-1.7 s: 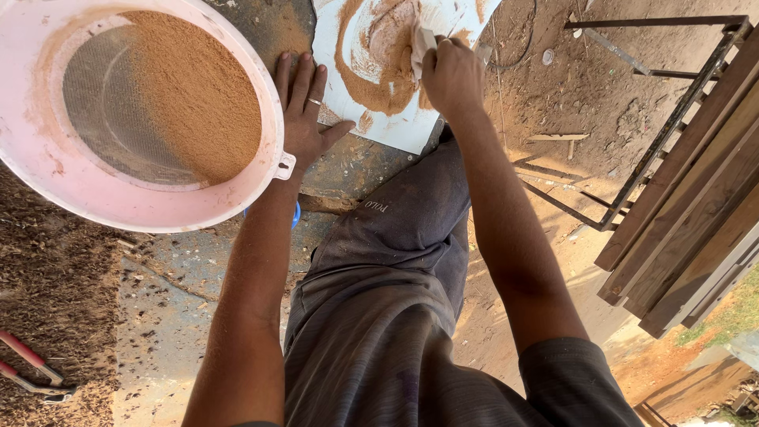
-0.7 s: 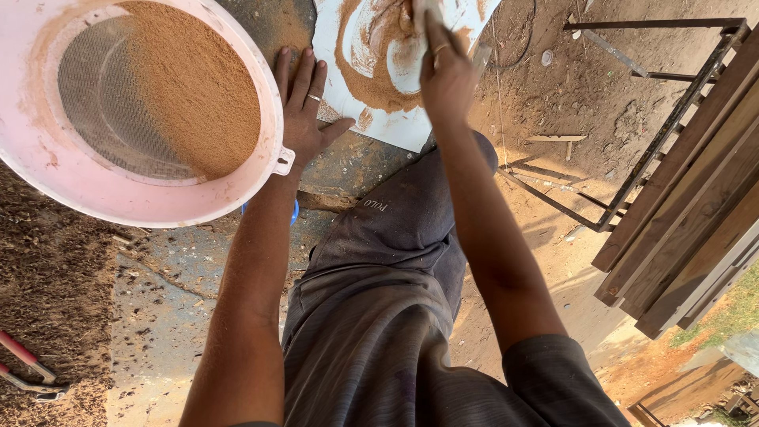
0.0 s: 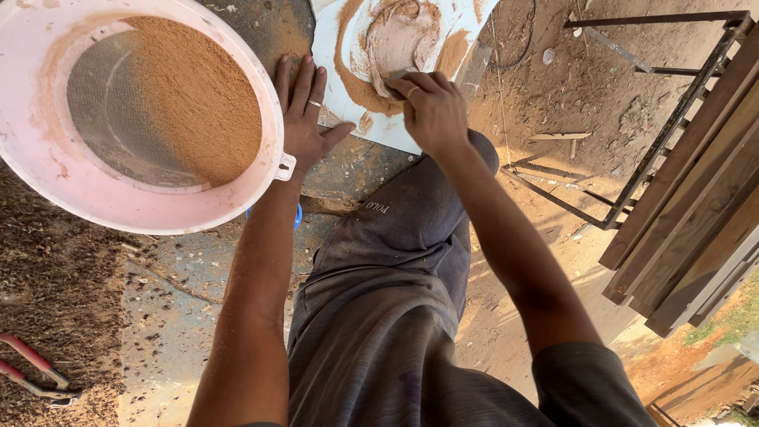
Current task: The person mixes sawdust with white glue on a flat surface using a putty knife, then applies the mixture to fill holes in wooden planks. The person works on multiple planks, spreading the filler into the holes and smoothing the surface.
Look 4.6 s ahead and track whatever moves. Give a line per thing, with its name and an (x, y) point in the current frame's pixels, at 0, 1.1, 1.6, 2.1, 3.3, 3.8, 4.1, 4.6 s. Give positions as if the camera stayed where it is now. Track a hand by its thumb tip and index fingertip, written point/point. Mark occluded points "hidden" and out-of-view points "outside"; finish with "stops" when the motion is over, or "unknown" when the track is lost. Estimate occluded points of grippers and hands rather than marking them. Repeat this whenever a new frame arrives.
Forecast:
white flat putty scraper: (395, 83) hidden (364, 52) (425, 35) (423, 44) (429, 33) (419, 48) (401, 74)
right hand: (415, 81)/(399, 71) outside/(427, 18) (389, 51)/(372, 48) (466, 29)/(439, 33) (430, 49)/(428, 60) (430, 24)/(425, 26) outside/(460, 17) (421, 82)/(409, 67)

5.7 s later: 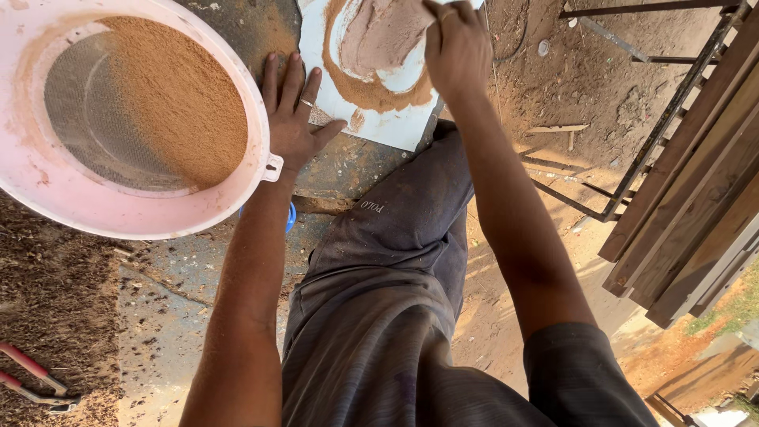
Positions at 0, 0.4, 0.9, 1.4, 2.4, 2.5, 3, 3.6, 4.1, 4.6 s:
white flat putty scraper: (405, 41) (410, 32) (420, 31) (403, 45) (436, 72) (436, 81) (440, 98) (451, 103) (454, 102) (446, 100)
blue plastic jar lid: (289, 216) (289, 216) (289, 216) (289, 216) (289, 216) (289, 216) (289, 216) (367, 257) outside outside
left hand: (342, 123)/(313, 71) (345, 121)/(314, 71) (344, 123)/(312, 71) (346, 120)/(315, 68) (345, 119)/(318, 71) (343, 119)/(319, 72) (299, 243)/(290, 198) (379, 286)/(358, 194) outside outside
right hand: (438, 25)/(429, 21) (417, 36)/(413, 37) (435, 34)/(424, 38) (400, 75)/(398, 48) (452, 92)/(442, 79) (453, 101)/(442, 87) (458, 117)/(449, 104) (466, 122)/(459, 108) (465, 123)/(457, 107) (460, 118)/(449, 103)

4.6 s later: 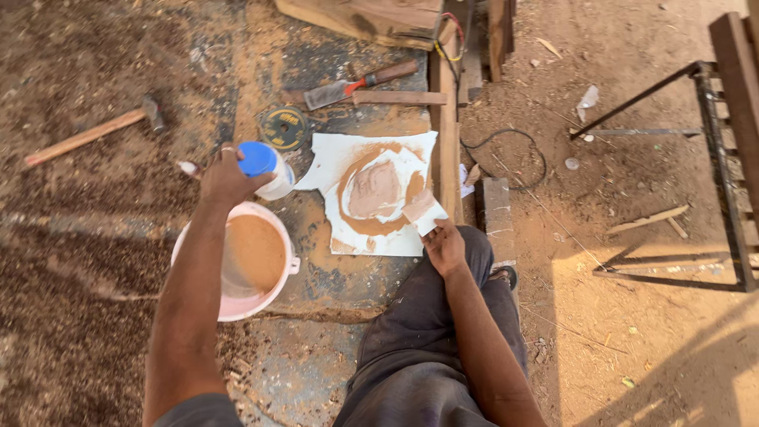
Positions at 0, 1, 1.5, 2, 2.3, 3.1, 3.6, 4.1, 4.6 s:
white flat putty scraper: (425, 212) (601, 282) outside outside outside outside outside outside outside
blue plastic jar lid: (255, 159) (289, 169) hidden hidden hidden hidden hidden hidden hidden
left hand: (273, 179)/(239, 153) (419, 201)/(417, 161) (527, 314)/(526, 288) (587, 250)/(579, 241) (711, 203)/(701, 193) (674, 107)/(644, 138) outside outside outside
right hand: (439, 220)/(430, 214) (607, 306)/(598, 285) outside outside outside outside outside outside outside

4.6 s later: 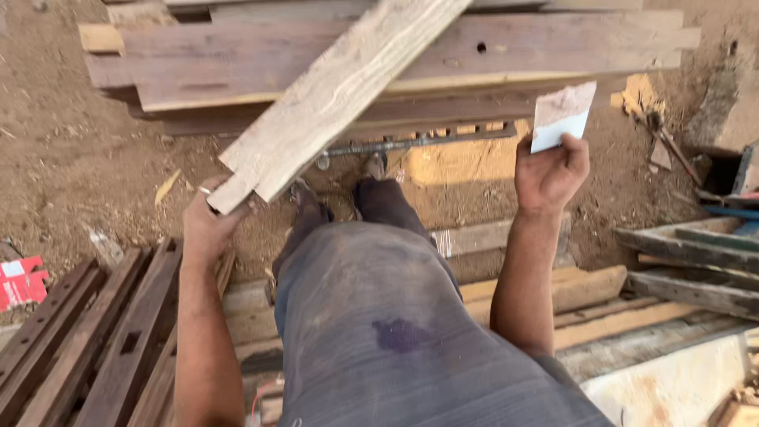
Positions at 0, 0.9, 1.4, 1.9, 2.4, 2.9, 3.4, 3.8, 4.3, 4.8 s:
white flat putty scraper: (562, 116) outside outside outside (389, 86) (391, 60) (371, 80) (355, 96) (361, 52) (390, 17)
pale wooden plank with tenon ends: (362, 65) (404, 9) (387, 19) (357, 38) (349, 53) (350, 42) (332, 70) (338, 69) (337, 56) (336, 61)
left hand: (253, 207)/(234, 183) (256, 200)/(236, 181) (254, 204)/(236, 184) (254, 198)/(234, 179) (257, 201)/(237, 180) (267, 168)/(247, 146) stops
right hand: (567, 138)/(564, 116) outside outside outside (405, 91)/(394, 80) (402, 70)/(391, 50) (434, 29)/(433, 37) (372, 99)/(362, 89) (377, 67)/(363, 44) (399, 17)/(394, 20)

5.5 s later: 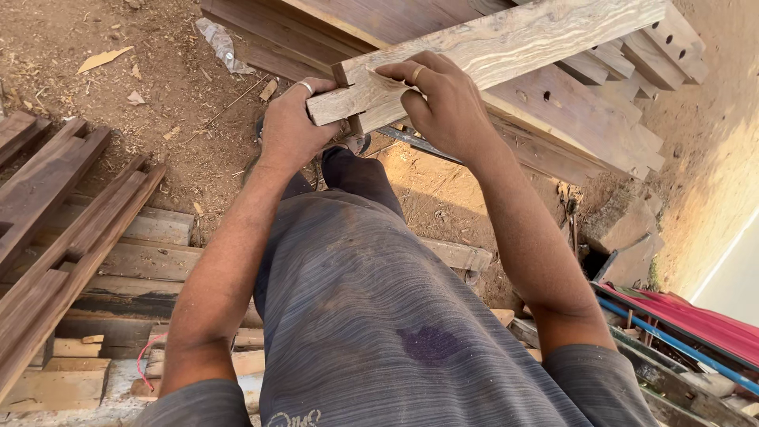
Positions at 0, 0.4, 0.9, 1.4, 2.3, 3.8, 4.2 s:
white flat putty scraper: (384, 85) (374, 106) (403, 80) (530, 98) (590, 27) (699, 15) (624, 51)
pale wooden plank with tenon ends: (504, 47) (502, 52) (505, 49) (517, 41) (495, 48) (492, 54) (485, 57)
left hand: (338, 123)/(331, 87) (339, 121)/(332, 86) (339, 121)/(332, 88) (350, 124)/(330, 75) (309, 90)/(310, 79) (310, 88)/(313, 80) (306, 90)/(307, 82)
right hand: (411, 91)/(385, 72) (399, 115)/(366, 95) (426, 89)/(401, 81) (537, 108)/(532, 99) (597, 40)/(592, 26) (684, 29)/(703, 4) (609, 67)/(621, 41)

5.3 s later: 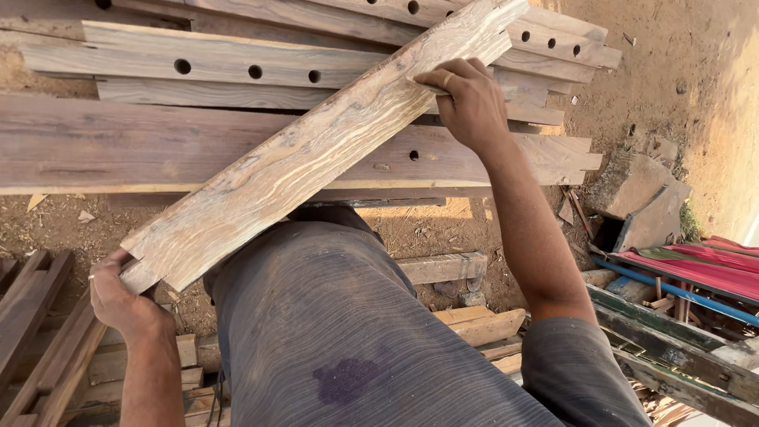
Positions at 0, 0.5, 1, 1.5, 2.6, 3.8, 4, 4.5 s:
white flat putty scraper: (429, 84) (380, 112) (385, 119) (432, 68) (511, 14) (503, 21) (511, 59) (462, 71)
right hand: (442, 94)/(421, 84) (391, 105)/(366, 106) (399, 111)/(376, 114) (443, 72)/(438, 69) (523, 27)/outside (521, 21)/(491, 24) (530, 56)/(503, 63) (463, 91)/(458, 69)

